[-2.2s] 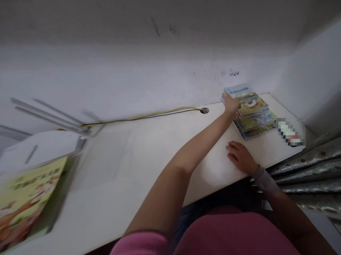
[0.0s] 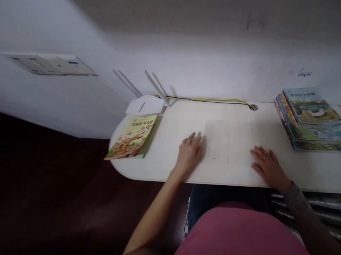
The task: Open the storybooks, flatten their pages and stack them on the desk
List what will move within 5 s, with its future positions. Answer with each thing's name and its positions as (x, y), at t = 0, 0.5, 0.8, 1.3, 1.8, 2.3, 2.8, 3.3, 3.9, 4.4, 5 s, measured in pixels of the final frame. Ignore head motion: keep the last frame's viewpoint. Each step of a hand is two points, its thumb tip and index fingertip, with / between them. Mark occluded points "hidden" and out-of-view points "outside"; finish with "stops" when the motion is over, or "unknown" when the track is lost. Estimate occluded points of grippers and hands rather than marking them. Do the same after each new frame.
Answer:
yellow illustrated storybook: (134, 137) (133, 135) (133, 134) (246, 134) (246, 134) (247, 135) (246, 136) (216, 135) (213, 140) (211, 139) (209, 139)
clear plastic book cover: (230, 142) (224, 143) (224, 143) (224, 143) (225, 141) (223, 140) (221, 141) (208, 143) hidden hidden hidden
right hand: (255, 165)/(251, 152) (257, 163)/(258, 148) (256, 162)/(256, 149) (244, 161)/(244, 146) unknown

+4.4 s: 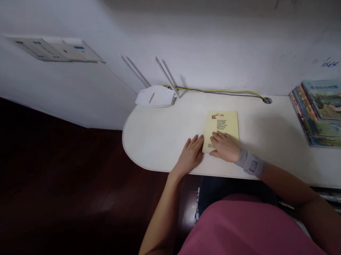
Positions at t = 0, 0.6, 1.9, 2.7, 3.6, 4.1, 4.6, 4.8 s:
yellow illustrated storybook: (222, 132) (222, 131) (224, 132) (231, 133) (230, 135) (228, 137) stops
left hand: (199, 151)/(205, 138) (200, 149)/(204, 137) (220, 140)/(218, 121) (246, 157)/(246, 132) (257, 154)/(253, 141) stops
right hand: (209, 153)/(210, 140) (227, 139)/(234, 142) (222, 146)/(222, 146) (258, 153)/(255, 143) (267, 145)/(265, 134) (265, 152)/(262, 141) (271, 151)/(265, 137) (275, 153)/(268, 137)

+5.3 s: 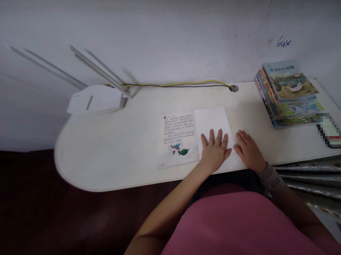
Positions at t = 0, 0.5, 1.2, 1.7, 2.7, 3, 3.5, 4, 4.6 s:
left hand: (230, 149)/(227, 135) (231, 151)/(228, 137) (228, 140)/(225, 121) (228, 138)/(223, 121) (227, 123)/(224, 111) (227, 124)/(224, 111) (226, 124)/(225, 113) (227, 122)/(224, 114) (230, 149)/(225, 129)
right hand: (235, 147)/(235, 134) (236, 146)/(235, 134) (231, 126)/(231, 111) (230, 125)/(229, 112) (231, 124)/(227, 115) (232, 122)/(230, 111) (231, 123)/(230, 112) (231, 123)/(229, 112) (231, 129)/(230, 113)

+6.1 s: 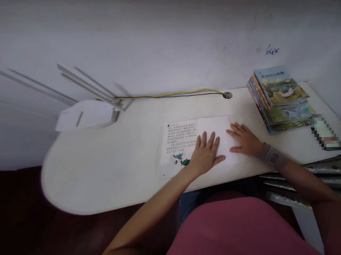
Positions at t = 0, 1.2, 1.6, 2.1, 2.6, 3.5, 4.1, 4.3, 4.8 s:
yellow illustrated storybook: (199, 145) (203, 144) (205, 143) (204, 144) (205, 141) (209, 142) (211, 141) stops
clear plastic book cover: (200, 145) (202, 145) (205, 143) (203, 144) (203, 143) (204, 144) (206, 143) stops
left hand: (224, 158)/(218, 139) (232, 159)/(226, 138) (212, 149)/(206, 133) (186, 164)/(174, 149) (186, 165)/(172, 149) (186, 165)/(173, 150) (186, 165)/(173, 151) (186, 165)/(173, 151) (171, 158)/(160, 152)
right hand: (229, 151)/(227, 131) (229, 152)/(227, 131) (231, 151)/(228, 132) (198, 169)/(197, 145) (197, 172)/(198, 145) (202, 169)/(203, 144) unknown

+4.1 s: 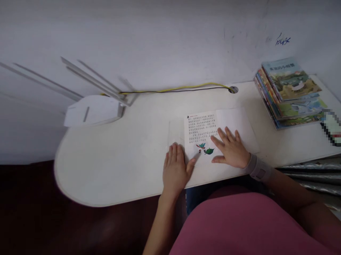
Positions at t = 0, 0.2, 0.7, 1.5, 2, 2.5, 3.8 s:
yellow illustrated storybook: (218, 136) (219, 136) (220, 136) (242, 134) (238, 134) (239, 134) (234, 134)
clear plastic book cover: (212, 137) (212, 138) (213, 138) (213, 135) (208, 141) (210, 139) (197, 141)
left hand: (194, 159)/(180, 145) (194, 159)/(180, 145) (178, 152)/(167, 146) (202, 135)/(201, 140) (188, 150)/(182, 137) (234, 157)/(220, 139) (201, 150)/(191, 133)

